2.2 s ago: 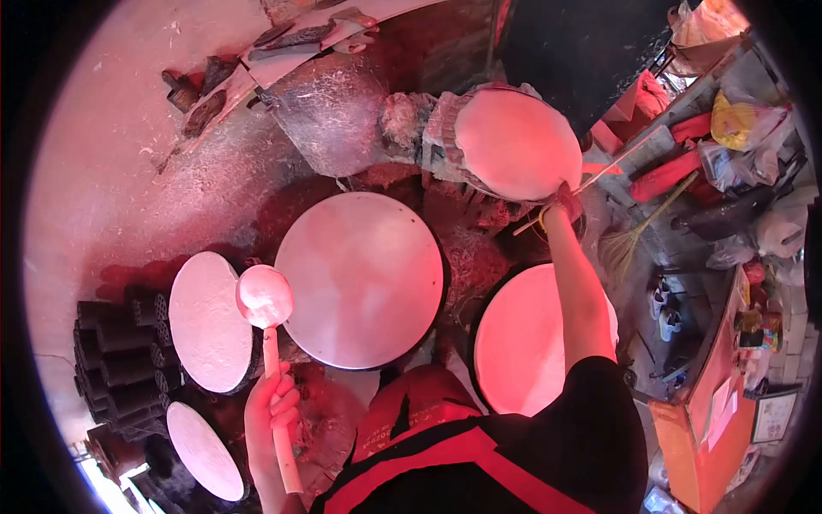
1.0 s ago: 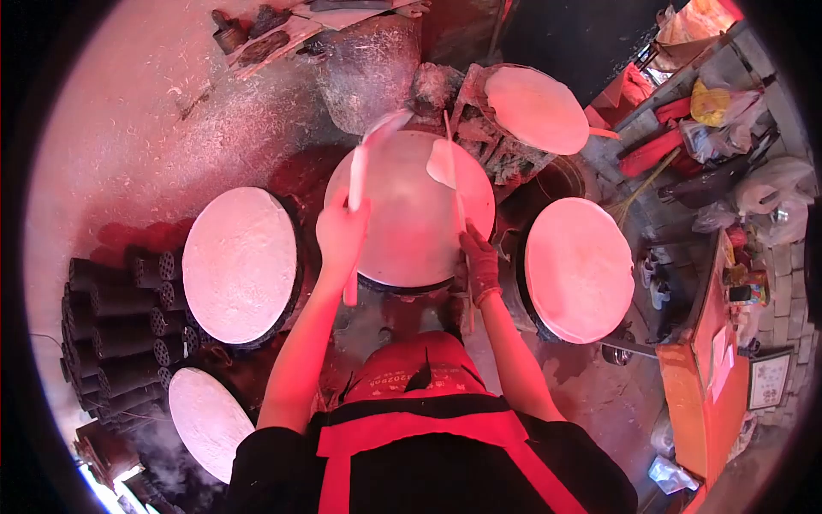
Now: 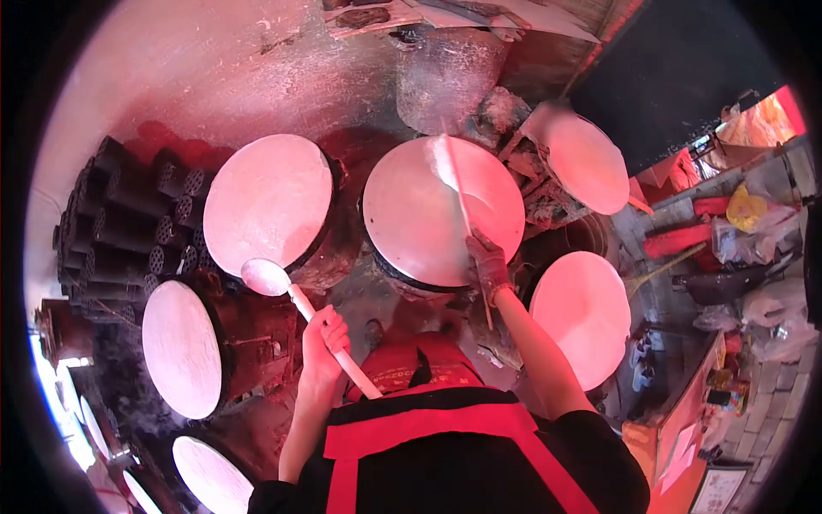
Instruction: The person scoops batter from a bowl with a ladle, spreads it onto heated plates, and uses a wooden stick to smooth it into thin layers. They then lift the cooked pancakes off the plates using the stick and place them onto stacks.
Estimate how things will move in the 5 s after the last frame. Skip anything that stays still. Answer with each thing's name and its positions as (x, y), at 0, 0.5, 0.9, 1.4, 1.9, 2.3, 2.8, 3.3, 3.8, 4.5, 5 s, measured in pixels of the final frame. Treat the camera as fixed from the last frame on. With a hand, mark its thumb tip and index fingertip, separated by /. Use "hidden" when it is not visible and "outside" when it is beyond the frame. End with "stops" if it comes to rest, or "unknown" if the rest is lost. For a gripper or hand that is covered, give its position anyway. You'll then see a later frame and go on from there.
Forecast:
metal ladle with pale handle: (304, 307) (334, 345) (348, 355) (374, 386) (348, 342) (279, 361) (252, 392) (295, 382) (360, 370) (380, 361) (382, 354)
long flat wooden stick: (465, 218) (483, 208) (510, 196) (464, 210) (469, 264) (411, 263) (374, 268) (395, 285) (476, 293) (524, 260) (473, 280)
left hand: (327, 307)/(324, 323) (355, 333)/(364, 338) (368, 343)/(372, 358) (395, 378)/(388, 363) (371, 347)/(371, 331) (302, 377)/(304, 363) (272, 404)/(276, 385) (319, 399)/(322, 378) (387, 384)/(391, 374) (393, 374)/(395, 372) (390, 371)/(392, 368)
right hand: (471, 240)/(473, 228) (499, 227)/(493, 218) (522, 215)/(513, 206) (492, 234)/(482, 230) (484, 293)/(484, 277) (396, 312)/(402, 302) (362, 289)/(357, 285) (404, 314)/(401, 308) (487, 330)/(482, 318) (505, 288)/(511, 274) (464, 304)/(473, 289)

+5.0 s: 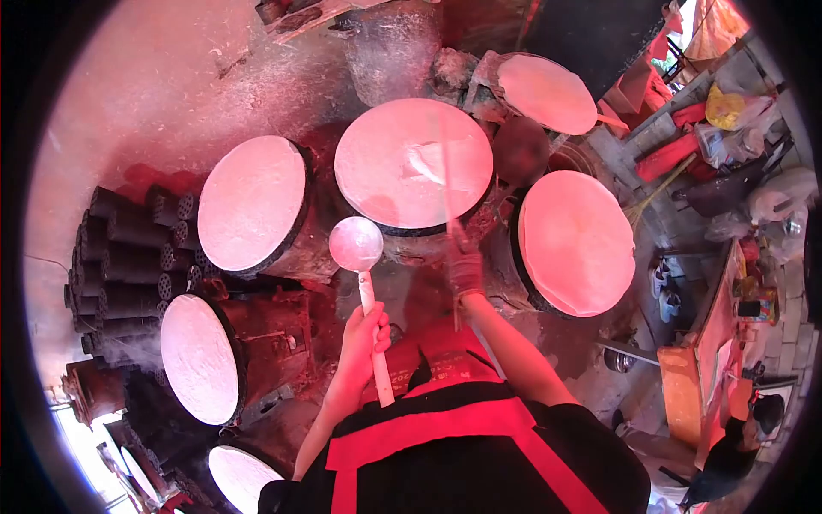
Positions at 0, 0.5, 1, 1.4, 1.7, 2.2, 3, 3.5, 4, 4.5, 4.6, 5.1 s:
metal ladle with pale handle: (367, 293) (359, 258) (358, 235) (319, 284) (339, 317) (455, 267) (429, 134) (466, 238) (476, 504) outside outside outside
long flat wooden stick: (450, 212) (436, 235) (451, 235) (436, 255) (421, 246) (519, 156) (609, 103) (572, 82) (390, 460) outside stops
thin round pancake: (577, 243) (577, 243) (577, 243) (577, 243) (577, 243) (584, 246) (547, 93) stops
left hand: (378, 308)/(381, 307) (370, 271)/(367, 274) (360, 215)/(373, 216) (327, 292)/(326, 297) (343, 323)/(341, 325) (452, 275)/(460, 269) (433, 141)/(435, 143) (470, 246)/(474, 239) (476, 505)/(476, 500) outside (526, 513)/(525, 513) outside
right hand: (446, 237)/(452, 222) (460, 280)/(460, 263) (452, 257)/(453, 242) (433, 283)/(438, 271) (449, 299)/(454, 286) (557, 210)/(565, 213) (586, 115)/(587, 125) (567, 103)/(566, 114) (452, 429)/(441, 430) outside outside outside

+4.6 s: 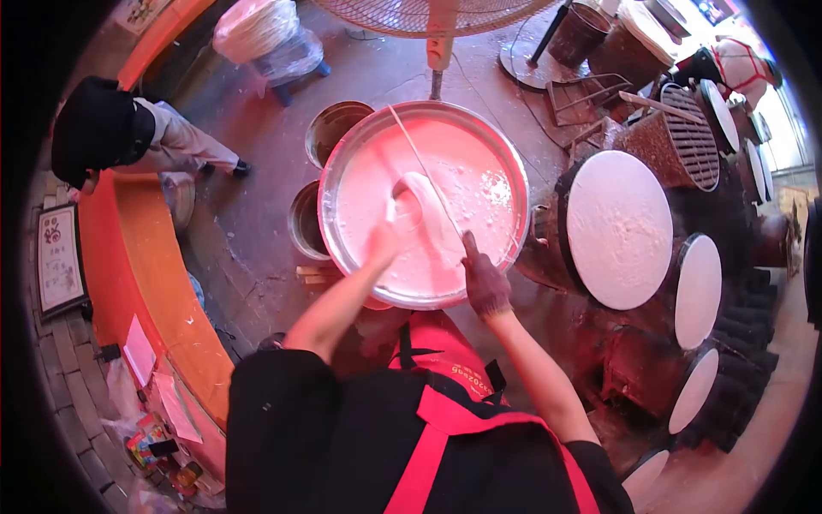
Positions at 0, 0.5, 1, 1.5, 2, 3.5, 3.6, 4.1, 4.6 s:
metal ladle with pale handle: (392, 216) (450, 247) (274, 184) (496, 448) outside outside (533, 510) (531, 481) (494, 478)
long flat wooden stick: (441, 199) (480, 274) (590, 297) (528, 448) outside outside outside outside outside
left hand: (389, 226)/(389, 222) (454, 238)/(460, 247) (270, 203)/(313, 213) (485, 450)/(471, 443) outside outside (525, 511)/(528, 510) (523, 487)/(523, 484) (487, 486)/(487, 480)
right hand: (468, 263)/(472, 236) (494, 354)/(506, 330) (541, 401)/(575, 400) (460, 473)/(481, 476) outside outside outside outside outside

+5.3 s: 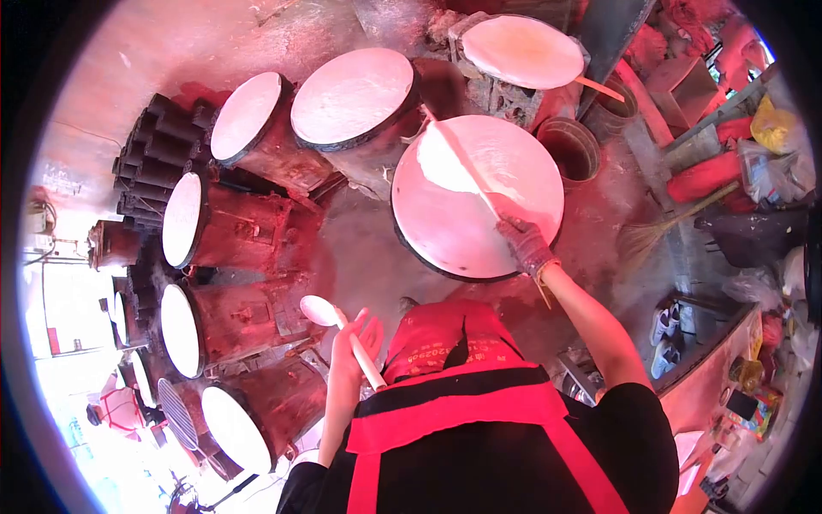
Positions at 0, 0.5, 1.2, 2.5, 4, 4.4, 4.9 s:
metal ladle with pale handle: (347, 329) (345, 355) (294, 317) (320, 333) (379, 316) (432, 256) (335, 270)
long flat wooden stick: (485, 197) (481, 221) (465, 267) (474, 282) (513, 259) (484, 271) (423, 276)
left hand: (361, 323)/(365, 312) (361, 350)/(365, 339) (306, 319)/(308, 323) (335, 342)/(345, 335) (382, 331)/(382, 333) (439, 265)/(437, 266) (343, 270)/(343, 275)
right hand: (504, 226)/(502, 218) (514, 261)/(507, 253) (444, 319)/(446, 308) (469, 300)/(464, 288) (509, 282)/(516, 270) (469, 319)/(477, 306) (427, 324)/(436, 311)

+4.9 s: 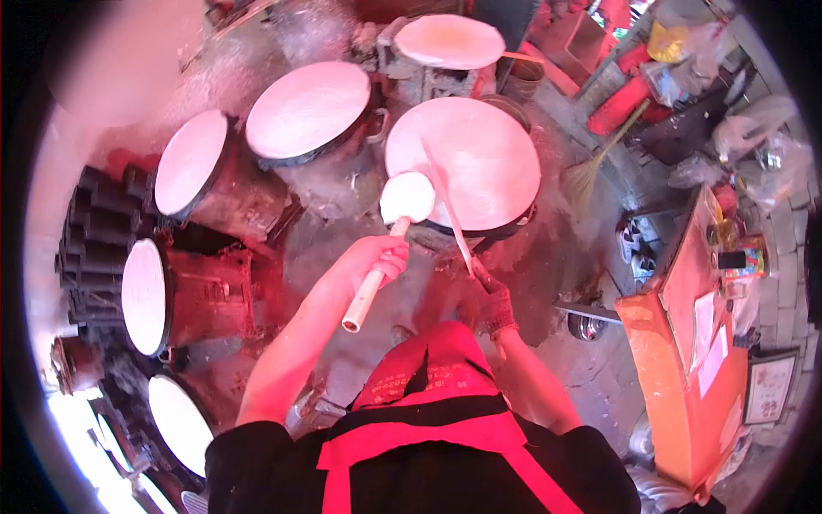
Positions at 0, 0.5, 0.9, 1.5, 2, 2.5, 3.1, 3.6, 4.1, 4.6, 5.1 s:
metal ladle with pale handle: (392, 240) (228, 281) (165, 269) (126, 252) (123, 211) (130, 211) (161, 253) (165, 280) (157, 293) (155, 296) (155, 300)
long flat wooden stick: (459, 234) (317, 197) (168, 208) (148, 178) (144, 124) (203, 160) (224, 190) (209, 192) (213, 208) (217, 190) (209, 184)
thin round pancake: (191, 162) (191, 162) (191, 162) (188, 160) (172, 136) (185, 160) stops
left hand: (402, 237)/(403, 242) (240, 288)/(240, 289) (167, 269)/(171, 263) (127, 253)/(130, 249) (123, 214)/(127, 207) (129, 217)/(133, 211) (161, 256)/(167, 250) (165, 284)/(171, 276) (158, 295)/(162, 291) (155, 297)/(160, 294) (155, 304)/(161, 299)
right hand: (481, 276)/(483, 261) (355, 250)/(353, 225) (187, 197)/(181, 185) (175, 160)/(181, 155) (165, 131)/(172, 135) (218, 176)/(216, 162) (242, 213)/(247, 200) (215, 199)/(220, 211) (226, 222)/(228, 238) (241, 218)/(239, 199) (215, 201)/(220, 187)

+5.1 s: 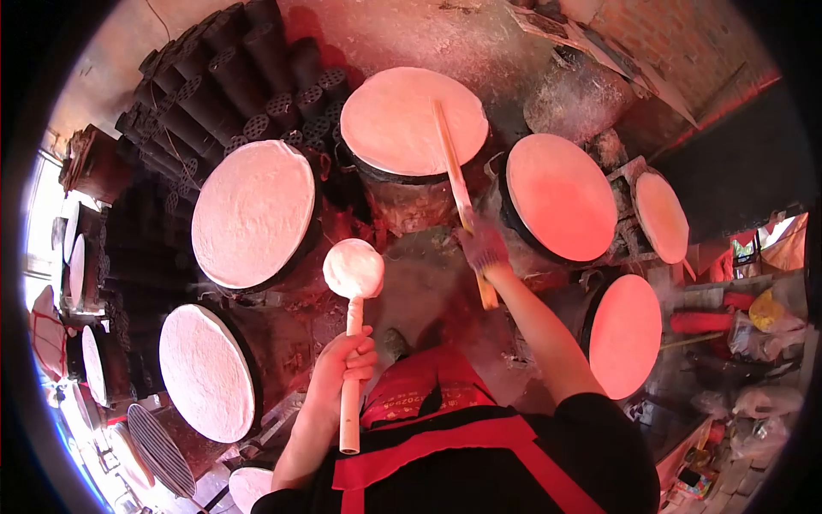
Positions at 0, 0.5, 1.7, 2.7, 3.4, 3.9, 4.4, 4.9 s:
metal ladle with pale handle: (355, 324) (379, 304) (413, 256) (354, 256) (326, 161) (329, 135) (358, 229) (450, 247)
long flat wooden stick: (462, 199) (500, 220) (520, 189) (519, 173) (386, 49) (356, 67) (510, 23) (729, 155)
thin round pancake: (414, 121) (414, 121) (414, 121) (414, 121) (414, 121) (411, 119) (462, 70) (661, 240)
left hand: (358, 335)/(365, 329) (387, 312)/(391, 307) (419, 258)/(424, 255) (361, 255)/(367, 255) (327, 167)/(339, 162) (323, 147)/(339, 134) (360, 241)/(372, 231) (457, 254)/(458, 257)
right hand: (461, 229)/(469, 214) (526, 283)/(526, 260) (567, 234)/(560, 213) (541, 260)/(549, 238) (435, 59)/(440, 58) (408, 64)/(410, 60) (517, 38)/(524, 30) (727, 220)/(726, 216)

